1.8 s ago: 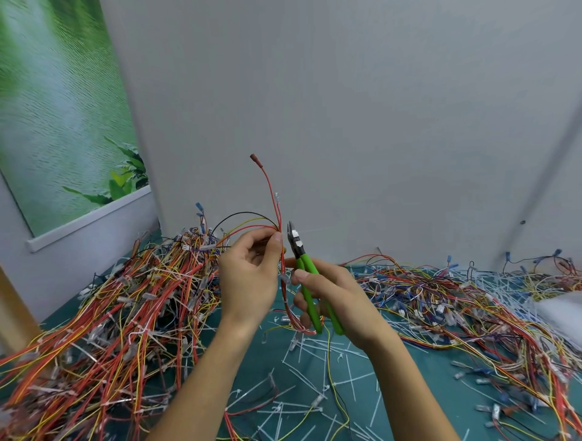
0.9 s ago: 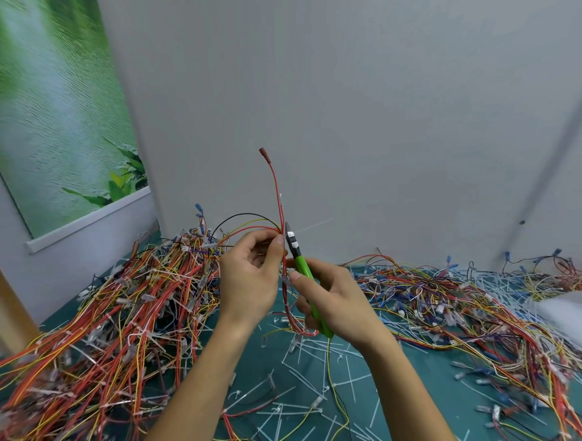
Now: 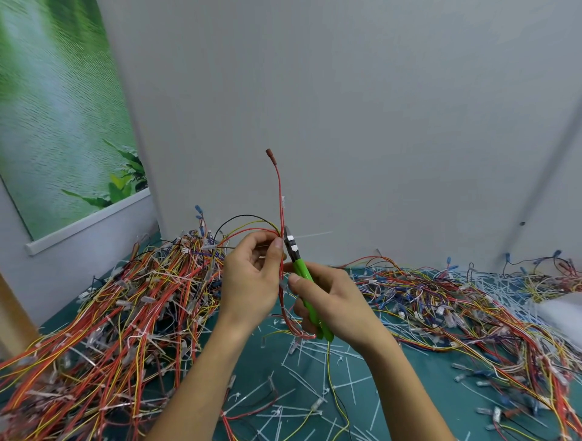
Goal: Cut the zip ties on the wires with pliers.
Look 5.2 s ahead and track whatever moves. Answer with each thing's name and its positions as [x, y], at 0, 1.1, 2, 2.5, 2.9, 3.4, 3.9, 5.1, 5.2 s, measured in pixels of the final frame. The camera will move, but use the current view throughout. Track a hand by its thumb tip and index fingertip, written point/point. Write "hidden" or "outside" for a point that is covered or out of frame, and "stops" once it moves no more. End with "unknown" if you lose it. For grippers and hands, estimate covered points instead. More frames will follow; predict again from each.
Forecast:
red, yellow and black wire harness: [281, 269] [282, 273] [281, 276] [289, 276] stops
left hand: [279, 238]/[283, 236] [282, 243]/[286, 241] [282, 246]/[287, 244] [288, 249]/[288, 245] stops
right hand: [289, 278]/[279, 280] [291, 281]/[281, 279] [288, 285]/[283, 290] [294, 275]/[298, 294] [288, 281]/[290, 291] [288, 283]/[288, 287] [291, 280]/[293, 291] stops

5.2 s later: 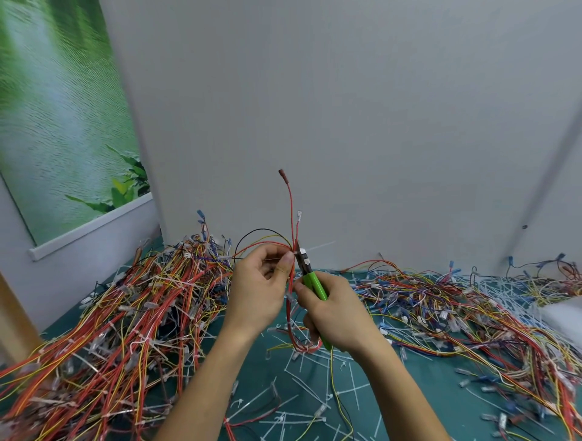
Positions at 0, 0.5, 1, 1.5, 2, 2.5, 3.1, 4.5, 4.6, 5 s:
right hand: [296, 283]/[299, 297] [295, 283]/[300, 297] [289, 289]/[292, 295] [289, 289]/[291, 294] [291, 290]/[295, 298] [296, 282]/[298, 302] [293, 281]/[303, 299] [286, 291]/[293, 297] [289, 289]/[295, 297] [292, 289]/[299, 299]

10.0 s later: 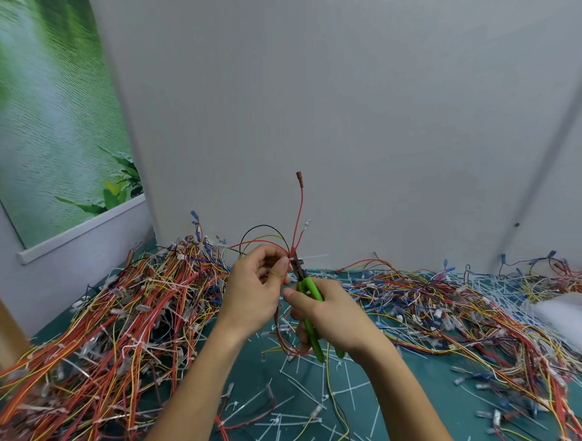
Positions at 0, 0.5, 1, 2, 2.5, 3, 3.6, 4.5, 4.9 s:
green-handled cutting pliers: [308, 286] [308, 288] [303, 287] [302, 287] [353, 264] [312, 277] [333, 265] [350, 260] [330, 271]
red, yellow and black wire harness: [281, 288] [277, 289] [281, 286] [277, 283] [277, 283] [284, 288] [309, 285] [295, 295] [300, 297]
left hand: [286, 259]/[290, 257] [284, 259]/[288, 257] [281, 257]/[284, 255] [277, 254]/[280, 252] [276, 253]/[279, 251] [281, 264]/[284, 252] [291, 254]/[284, 237] [302, 280]/[302, 273] [310, 284]/[309, 284]
right hand: [284, 291]/[295, 304] [288, 292]/[292, 304] [280, 290]/[286, 299] [284, 289]/[290, 303] [333, 261]/[327, 266] [287, 295]/[291, 283] [305, 282]/[307, 274] [323, 268]/[327, 259] [308, 278]/[311, 278]

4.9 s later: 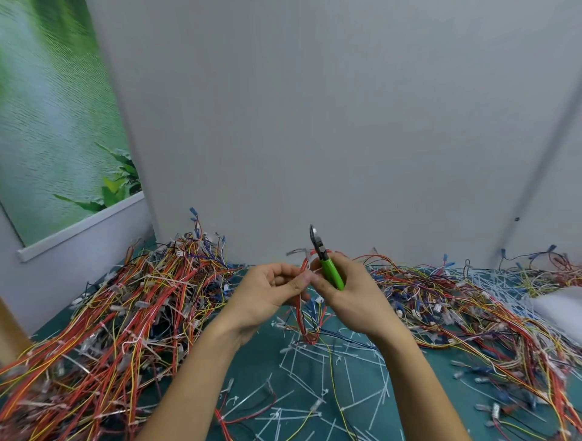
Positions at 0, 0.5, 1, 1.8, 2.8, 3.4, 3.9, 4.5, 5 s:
green-handled cutting pliers: [328, 266] [327, 266] [334, 256] [363, 253] [311, 278] [307, 275] [311, 273] [314, 278] [316, 279]
red, yellow and black wire harness: [299, 293] [307, 298] [312, 293] [302, 285] [273, 264] [279, 268] [287, 272] [291, 279] [292, 283]
left hand: [309, 279]/[308, 279] [315, 273]/[311, 291] [315, 268]/[324, 272] [302, 262]/[302, 263] [268, 236]/[275, 233] [274, 240]/[276, 234] [283, 245]/[281, 240] [293, 248]/[294, 241] [294, 252]/[298, 245]
right hand: [307, 273]/[310, 273] [312, 273]/[309, 274] [315, 265]/[317, 267] [342, 254]/[344, 255] [298, 284]/[295, 280] [297, 283]/[291, 286] [301, 283]/[294, 287] [302, 282]/[301, 302] [299, 275]/[303, 302]

